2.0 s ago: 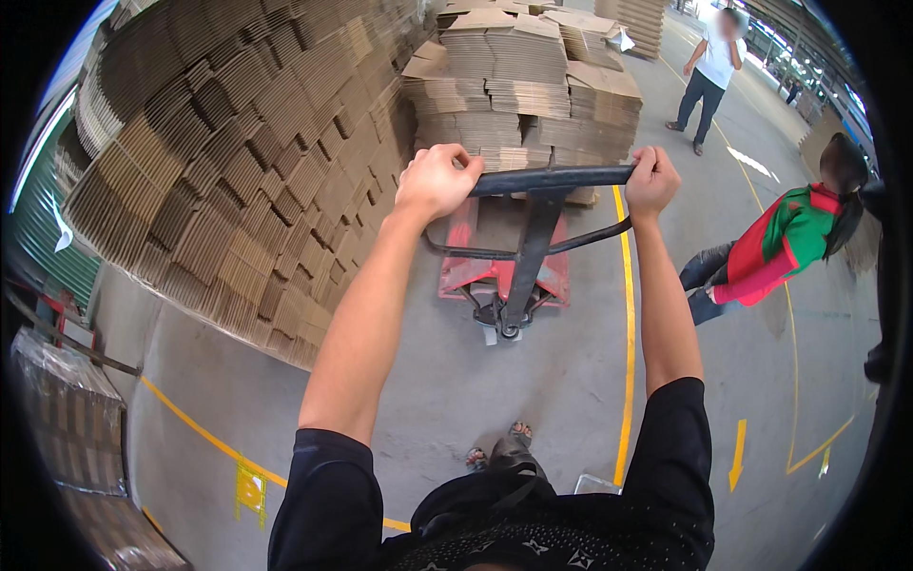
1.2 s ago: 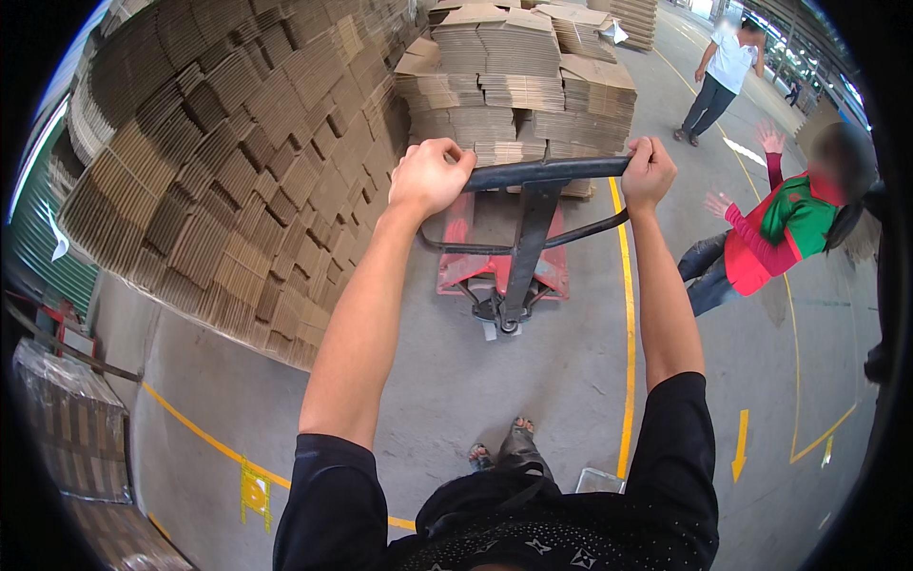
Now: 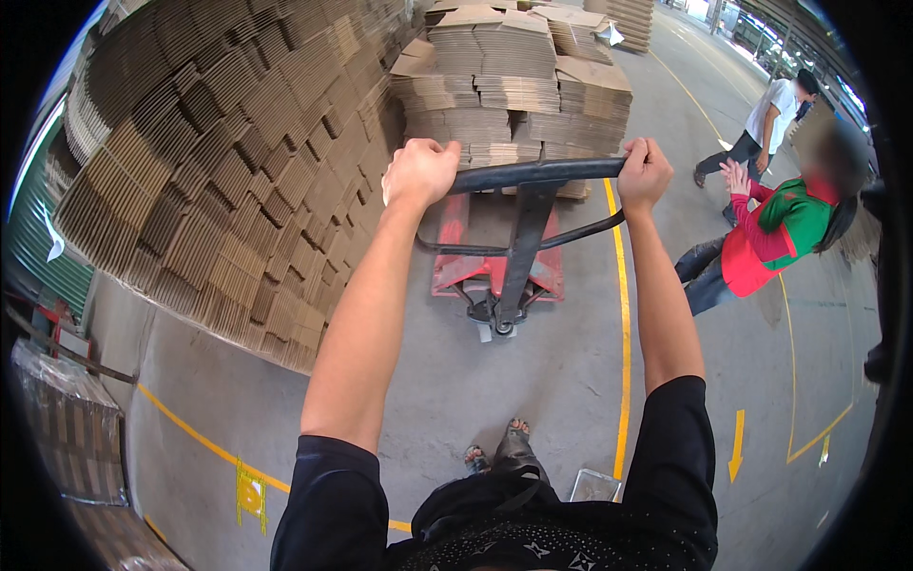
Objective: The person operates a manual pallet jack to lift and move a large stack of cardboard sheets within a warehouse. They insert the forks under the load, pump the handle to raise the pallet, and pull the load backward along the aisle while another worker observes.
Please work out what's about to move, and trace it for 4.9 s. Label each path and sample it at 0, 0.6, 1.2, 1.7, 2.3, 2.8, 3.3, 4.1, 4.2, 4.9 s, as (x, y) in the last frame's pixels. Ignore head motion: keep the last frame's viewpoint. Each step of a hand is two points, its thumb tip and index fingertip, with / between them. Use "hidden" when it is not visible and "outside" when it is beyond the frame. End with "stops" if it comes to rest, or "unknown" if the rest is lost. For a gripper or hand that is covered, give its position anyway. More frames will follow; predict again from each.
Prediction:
red pallet jack with black handle: (515, 258) (510, 260) (494, 258) (499, 264) (501, 262) (514, 257) (526, 249) (536, 258) (536, 254) (545, 252)
left hand: (451, 148)/(438, 160) (467, 154)/(438, 159) (471, 149)/(449, 156) (471, 149)/(453, 158) (464, 139)/(456, 150) (464, 146)/(449, 158) (444, 143)/(432, 155) (435, 130)/(428, 131) (401, 100)/(395, 87) (624, 396)/(622, 328)
right hand: (640, 139)/(629, 146) (645, 145)/(635, 146) (652, 138)/(640, 143) (653, 137)/(640, 141) (656, 124)/(646, 128) (645, 149)/(636, 152) (638, 140)/(631, 150) (628, 134)/(627, 151) (632, 135)/(631, 153) (646, 136)/(648, 157)

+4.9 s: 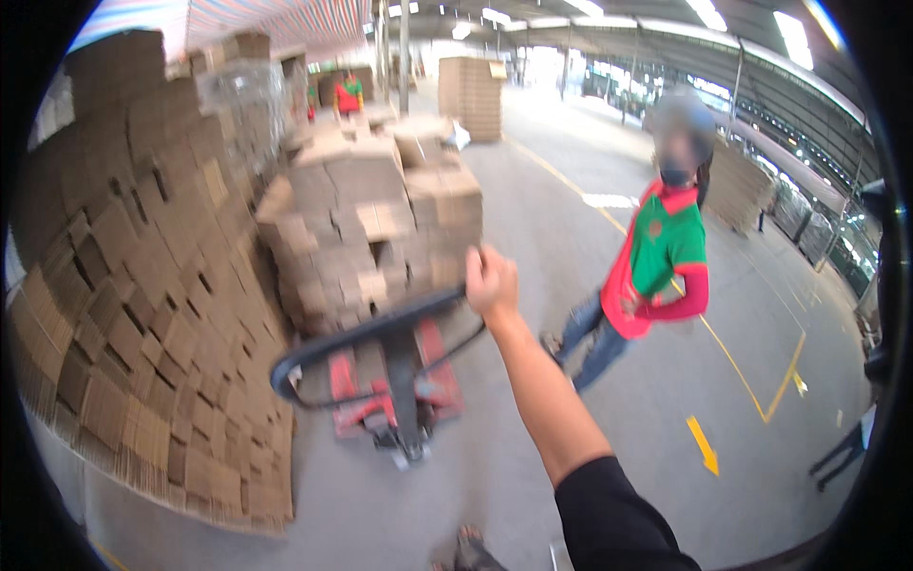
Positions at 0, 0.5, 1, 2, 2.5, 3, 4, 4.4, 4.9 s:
red pallet jack with black handle: (401, 383) (403, 381) (413, 377) (415, 394) (420, 395) (418, 399) (413, 388) (372, 461) (329, 465)
left hand: (437, 513)/(429, 454) (364, 519)/(366, 460) (381, 534)/(383, 531) outside outside outside outside (367, 413)/(355, 397) (391, 318)/(372, 301)
right hand: (470, 243)/(478, 261) (472, 245)/(477, 261) (464, 246)/(471, 263) (537, 256)/(525, 269) (546, 255)/(532, 268) (591, 231)/(587, 224) (536, 240)/(541, 232) unknown

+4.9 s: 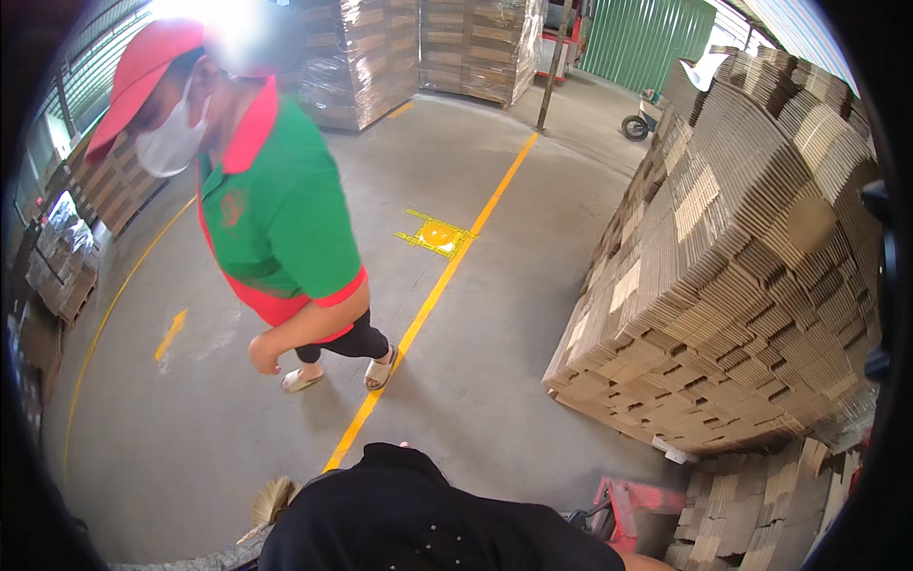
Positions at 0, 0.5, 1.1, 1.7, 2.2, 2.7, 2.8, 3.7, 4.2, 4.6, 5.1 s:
red pallet jack with black handle: (628, 525) (643, 546) outside outside outside outside outside outside outside outside outside
left hand: outside (741, 570)/(737, 552) (748, 559)/(732, 546) (759, 548)/(748, 535) (770, 527)/(757, 516) (765, 529)/(755, 520) (763, 529)/(757, 519) (768, 524)/(760, 512) (769, 522)/(759, 511) (771, 519)/(763, 511) (779, 507)/(773, 502)

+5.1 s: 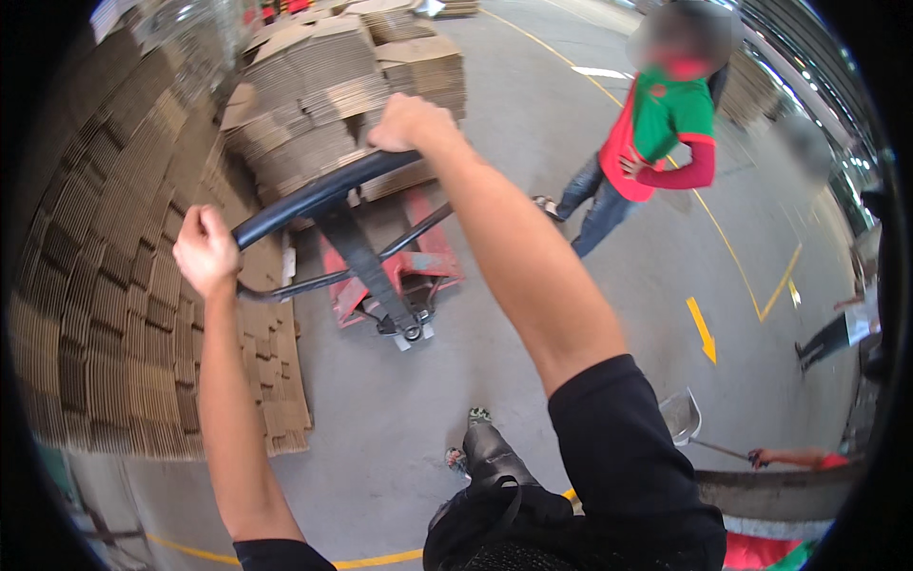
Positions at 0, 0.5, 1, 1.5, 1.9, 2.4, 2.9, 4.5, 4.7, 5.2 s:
red pallet jack with black handle: (375, 267) (373, 267) (372, 266) (394, 254) (434, 265) (371, 262) (368, 266) stops
left hand: (206, 205)/(212, 212) (204, 209)/(212, 216) (205, 208)/(209, 214) (190, 207)/(196, 208) (183, 207)/(190, 206) (209, 206)/(215, 211) (209, 210)/(217, 222) stops
right hand: (386, 138)/(395, 124) (386, 138)/(392, 123) (384, 136)/(387, 127) (365, 126)/(370, 111) (362, 106)/(367, 96) (385, 110)/(404, 102) stops

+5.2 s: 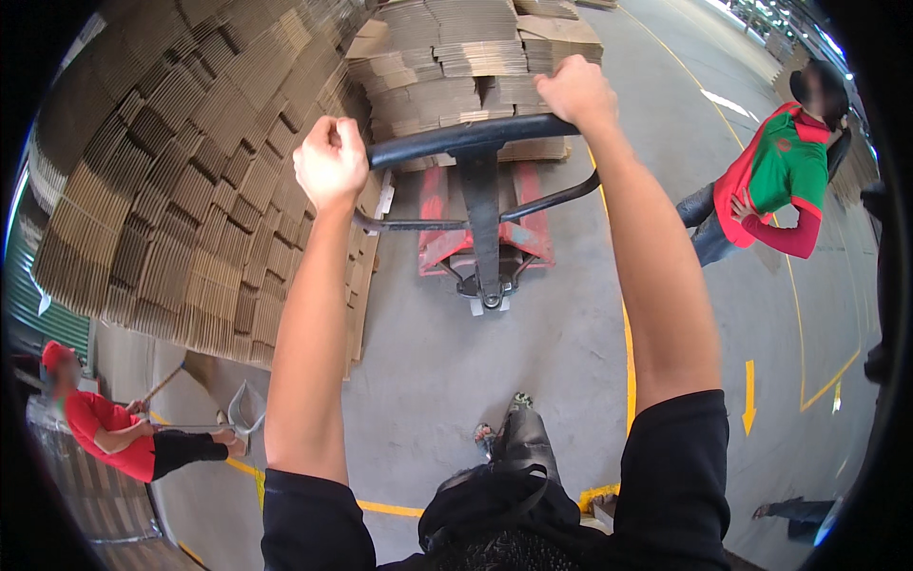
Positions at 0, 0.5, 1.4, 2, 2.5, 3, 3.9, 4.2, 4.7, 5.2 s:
red pallet jack with black handle: (484, 224) (468, 235) (447, 247) (450, 244) (450, 245) (470, 235) (448, 250) stops
left hand: (345, 120)/(347, 134) (367, 113)/(365, 130) (379, 106)/(376, 121) (397, 107)/(393, 124) (394, 109)/(392, 123) (386, 120)/(384, 127) (396, 106)/(390, 119) stops
right hand: (538, 81)/(561, 78) (558, 69)/(581, 76) (560, 69)/(579, 78) (563, 71)/(579, 78) (562, 69)/(581, 79) (546, 90)/(570, 99) (555, 70)/(572, 86) (553, 69)/(569, 84) (554, 68)/(567, 82) (549, 71)/(561, 86)

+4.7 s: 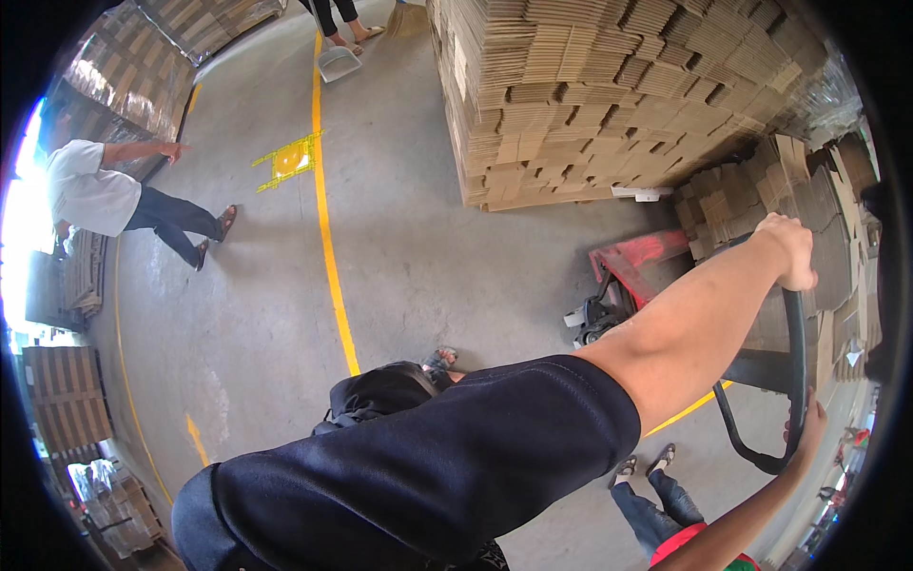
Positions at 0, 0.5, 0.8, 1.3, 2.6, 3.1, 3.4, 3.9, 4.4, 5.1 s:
red pallet jack with black handle: (668, 317) (667, 318) (668, 317) (706, 346) (717, 365) stops
left hand: (807, 283)/(791, 264) (807, 280)/(790, 263) (807, 281)/(791, 261) (796, 260)/(785, 248) (795, 250)/(778, 245) stops
right hand: (814, 389)/(802, 398) (813, 387)/(801, 395) (815, 387)/(804, 400) (806, 382)/(796, 399) (797, 378)/(795, 391) stops

